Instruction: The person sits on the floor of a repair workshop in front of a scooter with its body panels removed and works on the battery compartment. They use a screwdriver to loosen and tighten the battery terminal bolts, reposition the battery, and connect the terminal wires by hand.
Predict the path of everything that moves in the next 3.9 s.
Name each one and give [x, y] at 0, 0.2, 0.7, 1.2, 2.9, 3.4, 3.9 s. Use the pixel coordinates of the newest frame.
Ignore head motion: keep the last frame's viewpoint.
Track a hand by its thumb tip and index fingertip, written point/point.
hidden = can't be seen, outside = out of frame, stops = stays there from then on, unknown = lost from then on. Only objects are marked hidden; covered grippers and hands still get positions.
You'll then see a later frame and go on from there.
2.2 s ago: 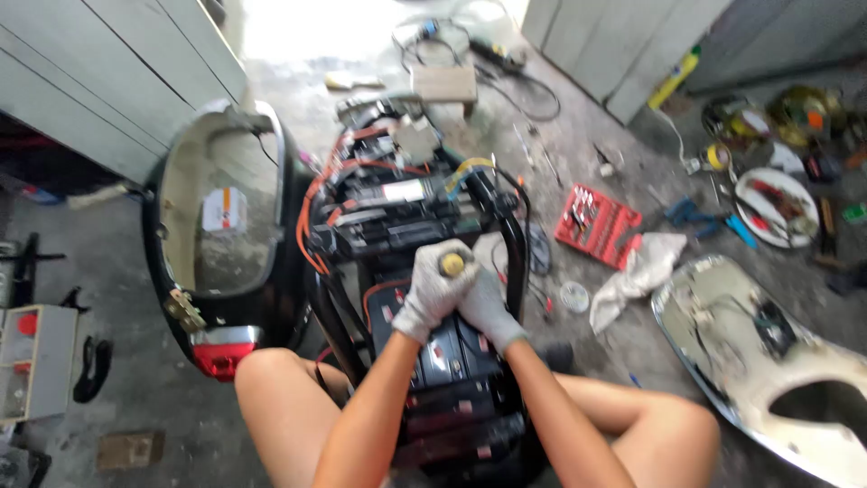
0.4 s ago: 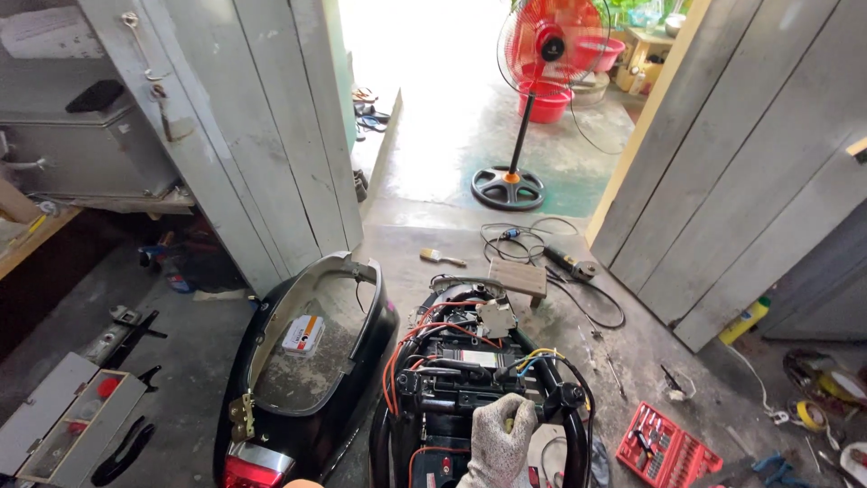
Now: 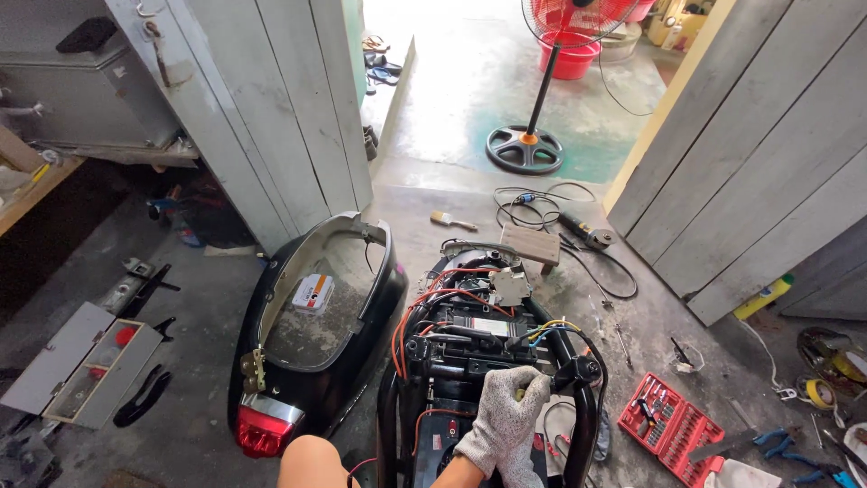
yellow-handled screwdriver: [520, 396] [521, 392] [500, 387] [512, 408] hidden hidden outside
left hand: [545, 377]/[545, 390] [547, 375]/[546, 388] [521, 379]/[527, 392] [533, 390]/[530, 392] unknown
right hand: [491, 465]/[499, 454] [478, 438]/[486, 428] [487, 413]/[495, 405] outside [490, 427]/[498, 418] [502, 429]/[509, 421] [508, 425]/[509, 425]

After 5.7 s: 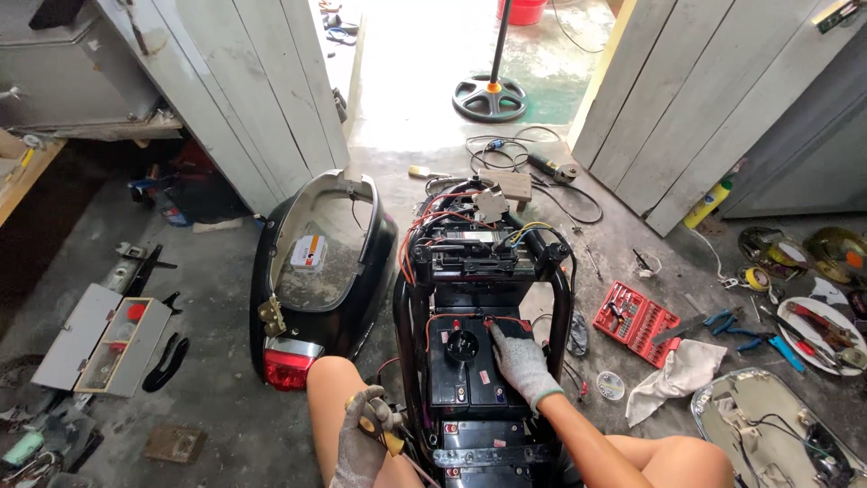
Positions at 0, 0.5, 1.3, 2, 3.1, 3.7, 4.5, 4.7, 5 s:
yellow-handled screwdriver: hidden [386, 451] [389, 431] [406, 427] [410, 425] [431, 427] [499, 378] stops
black battery wire: [496, 363] [496, 363] [496, 363] [503, 361] [503, 359] [510, 349] stops
right hand: [495, 349]/[491, 323] [494, 358]/[488, 331] [544, 388]/[546, 373] [537, 383]/[538, 379] [535, 379]/[536, 380] [555, 424]/[551, 424] [547, 422]/[539, 424] stops

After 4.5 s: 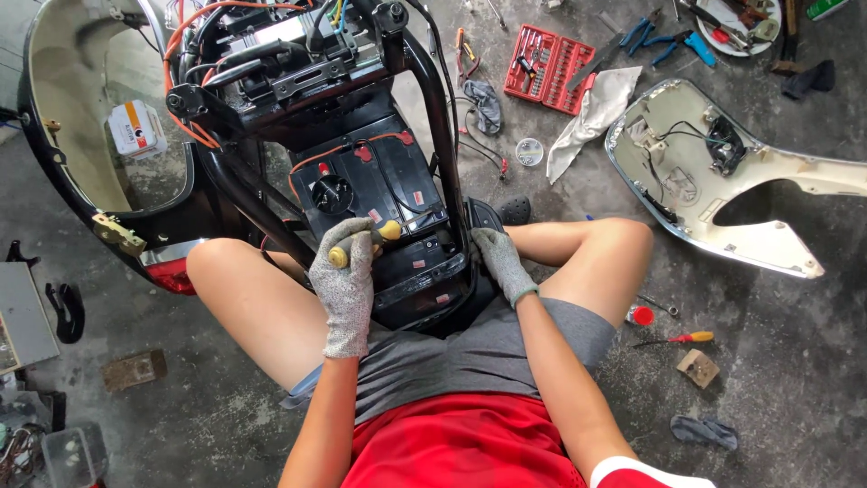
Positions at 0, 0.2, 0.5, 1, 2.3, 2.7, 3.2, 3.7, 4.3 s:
yellow-handled screwdriver: [385, 233] [387, 232] [388, 231] [389, 232] [404, 230] [389, 233] [398, 233] stops
left hand: [365, 233]/[363, 222] [368, 231]/[366, 221] [369, 230]/[367, 222] [369, 230]/[367, 222] [405, 223]/[397, 218] [377, 235]/[374, 228] [384, 232]/[381, 226] stops
right hand: [474, 233]/[468, 237] [474, 234]/[467, 238] [473, 234]/[466, 240] [473, 233]/[466, 237] [469, 224]/[456, 199] [470, 227]/[451, 199] stops

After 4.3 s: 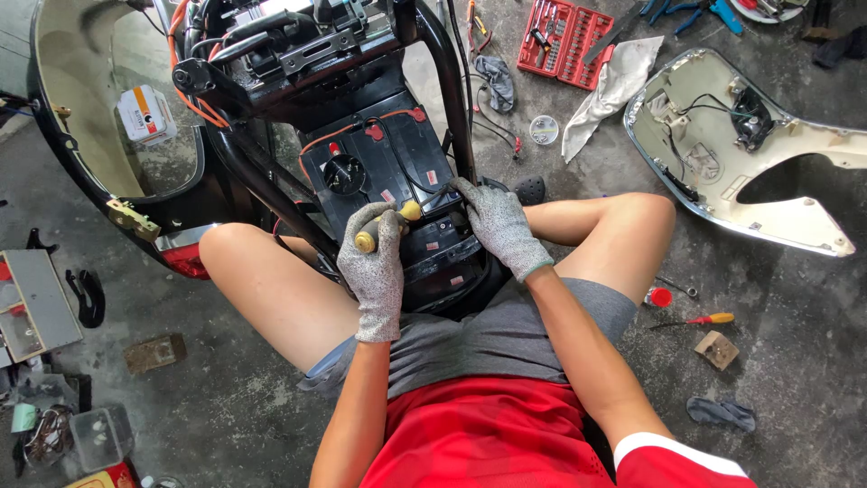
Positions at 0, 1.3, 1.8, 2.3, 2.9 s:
yellow-handled screwdriver: [405, 213] [366, 202] [290, 270] [291, 271] [300, 270]
small round black dish: [344, 174] [344, 174] [344, 174] [355, 171] [423, 141]
left hand: [391, 214]/[387, 206] [331, 187]/[344, 184] [221, 280]/[258, 264] [225, 278]/[261, 263] [231, 272]/[268, 257]
right hand: [467, 206]/[455, 179] [465, 206]/[455, 179] [402, 211]/[398, 169] [371, 192]/[367, 183] [435, 168]/[433, 156]

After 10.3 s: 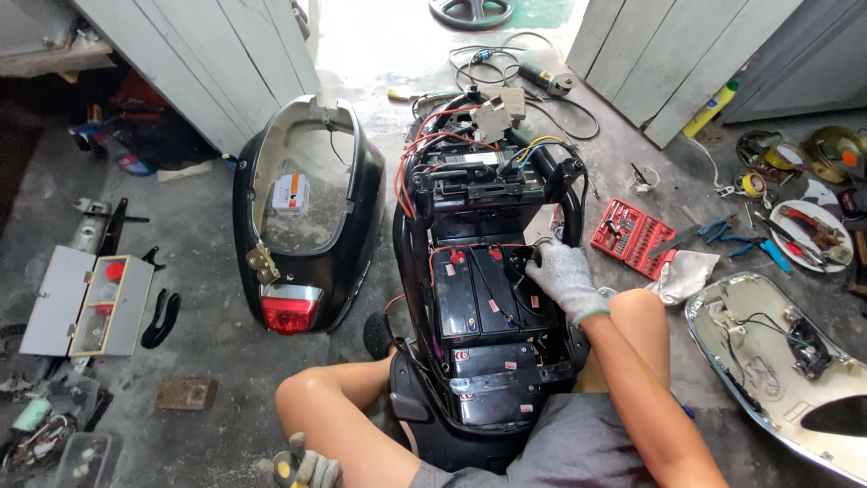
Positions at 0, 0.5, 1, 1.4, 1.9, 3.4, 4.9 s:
yellow-handled screwdriver: hidden hidden [466, 399] [517, 393] [513, 392] [495, 410] [490, 362]
right hand: [530, 265]/[540, 259] [545, 286]/[539, 282] [557, 361]/[554, 365] [558, 365]/[550, 365] [558, 361]/[542, 363] [531, 377]/[515, 380] [494, 314]/[499, 286]

